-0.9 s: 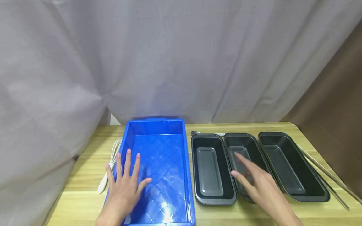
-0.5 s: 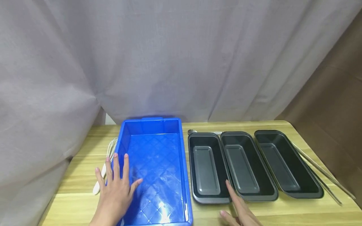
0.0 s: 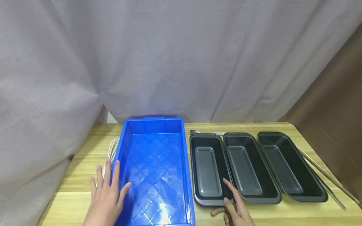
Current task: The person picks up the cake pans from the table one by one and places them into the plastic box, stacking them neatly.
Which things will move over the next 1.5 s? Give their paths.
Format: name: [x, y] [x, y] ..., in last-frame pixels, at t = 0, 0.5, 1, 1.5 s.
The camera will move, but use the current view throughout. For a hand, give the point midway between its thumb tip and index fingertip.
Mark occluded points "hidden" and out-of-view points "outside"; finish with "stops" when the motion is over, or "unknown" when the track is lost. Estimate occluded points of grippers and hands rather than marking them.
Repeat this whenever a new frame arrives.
dark gray loaf pan: [211, 169] [209, 175] [212, 183] [218, 171]
left hand: [131, 170] [127, 178] stops
right hand: [229, 188] [222, 189] [226, 197] [233, 187]

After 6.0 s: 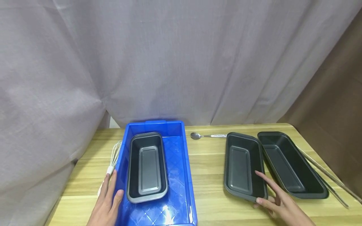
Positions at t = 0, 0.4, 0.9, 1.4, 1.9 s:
dark gray loaf pan: [245, 167] [243, 166] [241, 164] [233, 164] [218, 164]
right hand: [262, 182] [255, 179] [253, 180] [246, 179] [233, 177]

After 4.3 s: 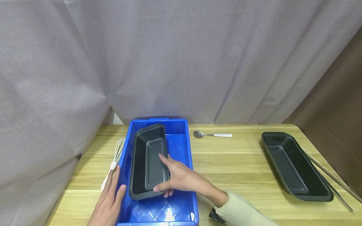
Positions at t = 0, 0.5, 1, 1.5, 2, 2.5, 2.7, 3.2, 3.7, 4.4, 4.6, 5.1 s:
dark gray loaf pan: [295, 166] [295, 166] [295, 166] [295, 166] [295, 166] [295, 166] [294, 166] [293, 166] [290, 165] [261, 155] [250, 154] [230, 147]
right hand: [163, 169] [163, 170] [165, 173] [196, 163] [282, 165] [316, 172] [315, 175] [316, 182] [309, 180] [276, 172] [265, 170] [245, 164]

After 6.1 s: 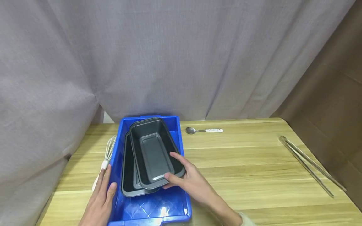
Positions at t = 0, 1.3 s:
dark gray loaf pan: [156, 153] [141, 161]
right hand: [174, 162] [155, 171]

